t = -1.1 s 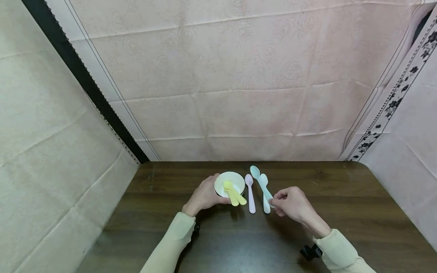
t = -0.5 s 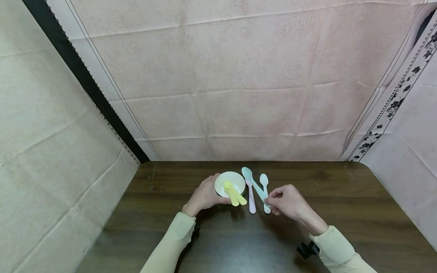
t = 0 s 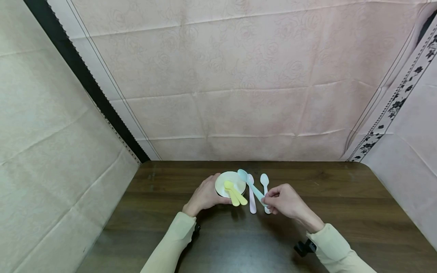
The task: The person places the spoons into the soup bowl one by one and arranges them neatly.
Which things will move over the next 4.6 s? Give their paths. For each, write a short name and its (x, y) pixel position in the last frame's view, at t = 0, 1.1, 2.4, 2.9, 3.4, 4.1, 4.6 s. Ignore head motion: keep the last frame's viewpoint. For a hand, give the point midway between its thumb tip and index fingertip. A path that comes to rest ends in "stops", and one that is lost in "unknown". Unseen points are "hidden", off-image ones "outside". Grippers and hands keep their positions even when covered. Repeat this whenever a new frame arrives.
teal plastic spoon: (252, 187) (246, 191) (240, 191) stops
right hand: (261, 203) (254, 203) (248, 201) (247, 199) stops

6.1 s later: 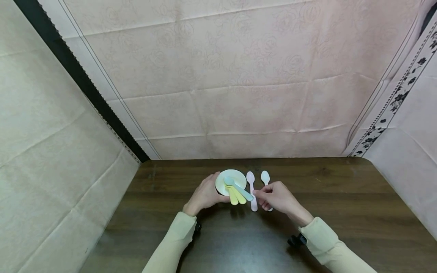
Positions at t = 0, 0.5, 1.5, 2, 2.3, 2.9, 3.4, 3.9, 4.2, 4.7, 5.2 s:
right hand: (253, 197) (255, 198) (260, 200) (265, 204) (268, 205) (269, 207) (269, 209) (268, 209) stops

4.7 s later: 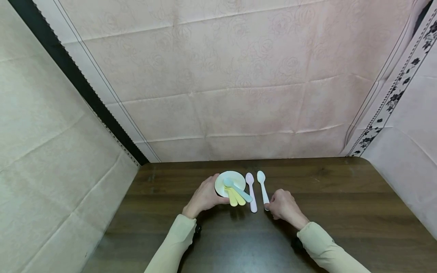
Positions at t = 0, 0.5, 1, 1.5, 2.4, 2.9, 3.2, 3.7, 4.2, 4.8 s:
pale blue plastic spoon: (264, 190) (261, 190) (262, 190) (263, 190) (263, 185) (260, 185) (255, 185) (249, 189) (246, 189) (244, 188)
right hand: (267, 209) (265, 210) (266, 210) (267, 208) (268, 203) (265, 203) (262, 203) (258, 203) (255, 203) (254, 199)

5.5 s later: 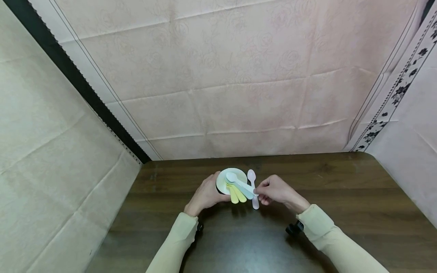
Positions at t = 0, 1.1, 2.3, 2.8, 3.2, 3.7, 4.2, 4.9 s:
right hand: (253, 195) (251, 191) (256, 195) (259, 198) (258, 202) (256, 204) stops

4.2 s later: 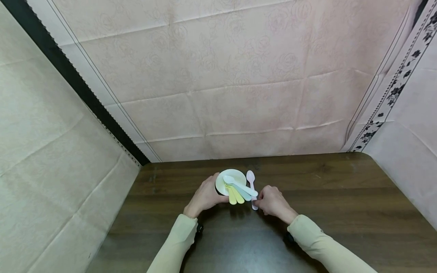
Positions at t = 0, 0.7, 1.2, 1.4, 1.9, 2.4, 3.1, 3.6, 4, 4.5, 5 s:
pink plastic spoon: (253, 190) (252, 189) (252, 189) (252, 189) (252, 189) (254, 189) (257, 184) (256, 181) (255, 179) (252, 178) (249, 178)
right hand: (254, 206) (254, 206) (254, 206) (254, 206) (255, 207) (257, 206) (259, 203) (259, 199) (258, 196) (258, 194) (256, 192)

